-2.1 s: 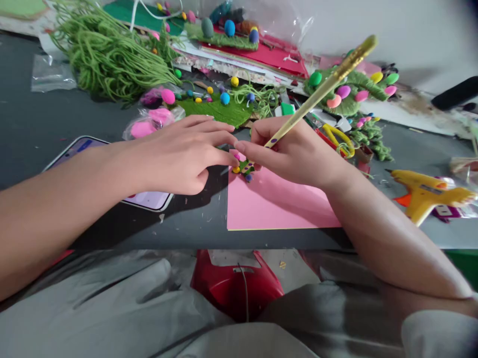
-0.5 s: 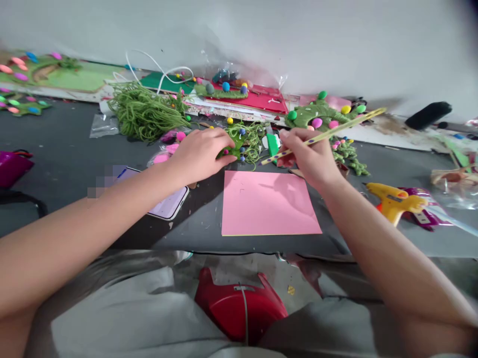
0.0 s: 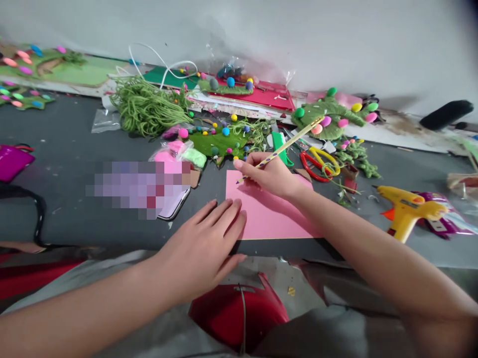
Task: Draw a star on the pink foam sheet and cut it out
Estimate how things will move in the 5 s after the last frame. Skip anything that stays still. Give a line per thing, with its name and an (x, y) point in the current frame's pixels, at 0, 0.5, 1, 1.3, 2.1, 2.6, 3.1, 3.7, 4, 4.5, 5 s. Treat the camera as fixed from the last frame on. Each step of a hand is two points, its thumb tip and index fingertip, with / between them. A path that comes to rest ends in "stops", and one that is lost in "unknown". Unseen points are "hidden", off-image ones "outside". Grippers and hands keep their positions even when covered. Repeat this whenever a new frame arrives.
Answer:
yellow pencil with purple dots: (282, 148) (287, 161) (288, 158) (289, 158) (286, 157) (285, 157) (287, 157) (288, 158) (295, 167) (301, 170) (300, 170)
left hand: (244, 251)/(247, 217) (233, 245)/(259, 220) (227, 243)/(258, 222) (227, 244)/(259, 222) stops
right hand: (230, 167)/(249, 177) (236, 178)/(254, 182) (234, 179)/(256, 184) (238, 179)/(255, 185) (236, 181)/(255, 185) (234, 182)/(255, 185) (236, 181)/(256, 186) (237, 180)/(254, 185) (245, 172)/(257, 182) (242, 185)/(258, 192) (241, 185)/(257, 192)

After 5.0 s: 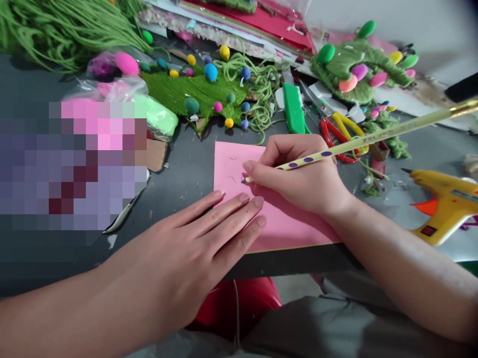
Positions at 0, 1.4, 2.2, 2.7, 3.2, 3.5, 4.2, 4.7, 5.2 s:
yellow pencil with purple dots: (360, 142) (458, 157) (366, 113) (358, 104) (362, 102) (361, 99) (384, 112) stops
pink foam sheet: (276, 201) (257, 219) (252, 229) (249, 226) (247, 222) stops
left hand: (215, 261)/(261, 224) (221, 260)/(269, 234) (221, 265)/(264, 233) (225, 265)/(261, 233) (219, 263)/(263, 235) (221, 261)/(263, 232) (217, 262)/(265, 233) (221, 264)/(265, 234) (210, 263)/(264, 234)
right hand: (238, 168)/(266, 180) (293, 133)/(288, 162) (241, 153)/(275, 158) (242, 148)/(274, 156) (242, 151)/(274, 158) (244, 154)/(274, 159) (260, 147)/(281, 158) stops

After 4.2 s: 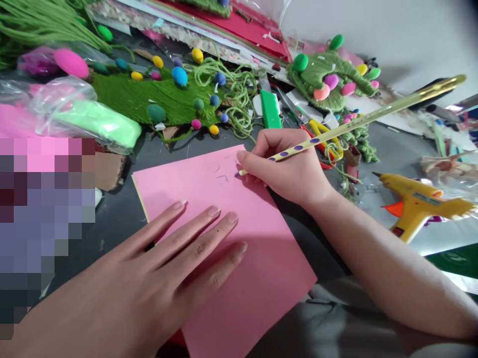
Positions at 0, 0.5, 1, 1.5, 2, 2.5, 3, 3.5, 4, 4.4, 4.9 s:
yellow pencil with purple dots: (351, 126) (352, 127) (351, 125) (352, 126) (352, 127) (311, 182) (319, 185) (361, 168) (348, 116) (330, 118) (324, 118)
pink foam sheet: (224, 239) (224, 239) (224, 239) (224, 238) (224, 238) (225, 242) (225, 258) (239, 255) (239, 257) (240, 253) (238, 253)
left hand: (193, 288)/(243, 252) (198, 289)/(243, 253) (184, 291)/(242, 254) (187, 294)/(243, 252) (192, 298)/(242, 256) (208, 310)/(249, 275) (205, 316)/(246, 270) (196, 303)/(233, 252) (209, 296)/(234, 255) stops
right hand: (236, 159)/(257, 170) (235, 161)/(258, 171) (237, 161)/(258, 172) (237, 163)/(255, 174) (239, 150)/(260, 168) (243, 128)/(240, 133) (245, 161)/(236, 138) (250, 129)/(226, 145) (245, 115)/(223, 159) (219, 157)/(251, 163) (214, 156)/(245, 165)

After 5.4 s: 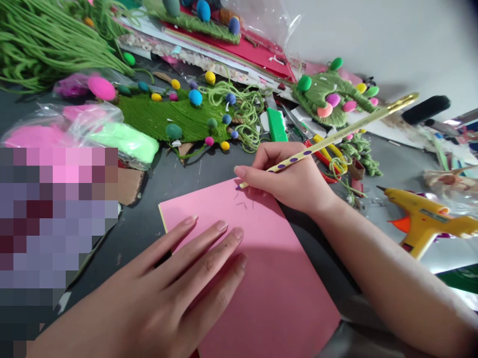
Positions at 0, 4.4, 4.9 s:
yellow pencil with purple dots: (329, 141) (360, 123) (302, 220)
pink foam sheet: (246, 268) (231, 262) (243, 256)
left hand: (218, 309)/(244, 268) (215, 313)/(250, 301) (248, 357)/(271, 289)
right hand: (229, 174)/(258, 182) (254, 143)/(270, 163) (252, 184)/(258, 168)

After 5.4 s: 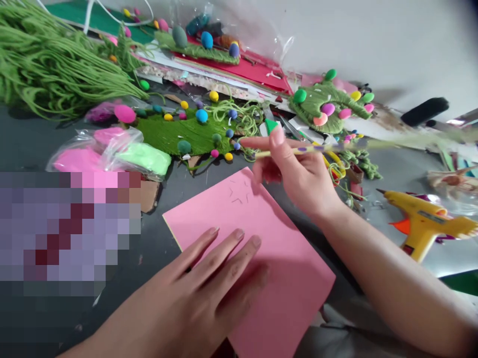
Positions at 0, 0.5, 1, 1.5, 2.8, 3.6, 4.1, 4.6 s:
yellow pencil with purple dots: (351, 146) (329, 155) (326, 157) (330, 157) (326, 156) (328, 146) stops
left hand: (241, 314)/(268, 272) (245, 316)/(264, 262) (240, 305)/(262, 264) (238, 307)/(262, 263) (235, 309)/(260, 262) (232, 315)/(261, 265) (232, 315)/(262, 264) (229, 311)/(260, 262)
right hand: (264, 134)/(244, 160) (238, 168)/(253, 176) (239, 168)/(256, 178) (238, 169)/(255, 178) (240, 167)/(254, 178) (241, 162)/(258, 172) (239, 168)/(258, 176) (240, 166)/(260, 174)

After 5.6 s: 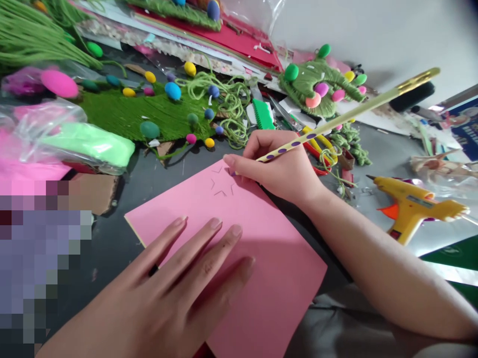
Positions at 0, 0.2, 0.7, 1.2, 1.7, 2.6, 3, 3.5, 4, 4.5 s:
yellow pencil with purple dots: (336, 122) (341, 116) (343, 113) (348, 110) (343, 113) (348, 106) (339, 122) (347, 114) (343, 117) (350, 112)
right hand: (218, 159)/(246, 170) (226, 163)/(250, 171) (228, 160)/(251, 169) (232, 161)/(251, 170) (231, 160)/(252, 169) (238, 163)/(256, 170) (230, 170)/(254, 177) (231, 168)/(255, 176) stops

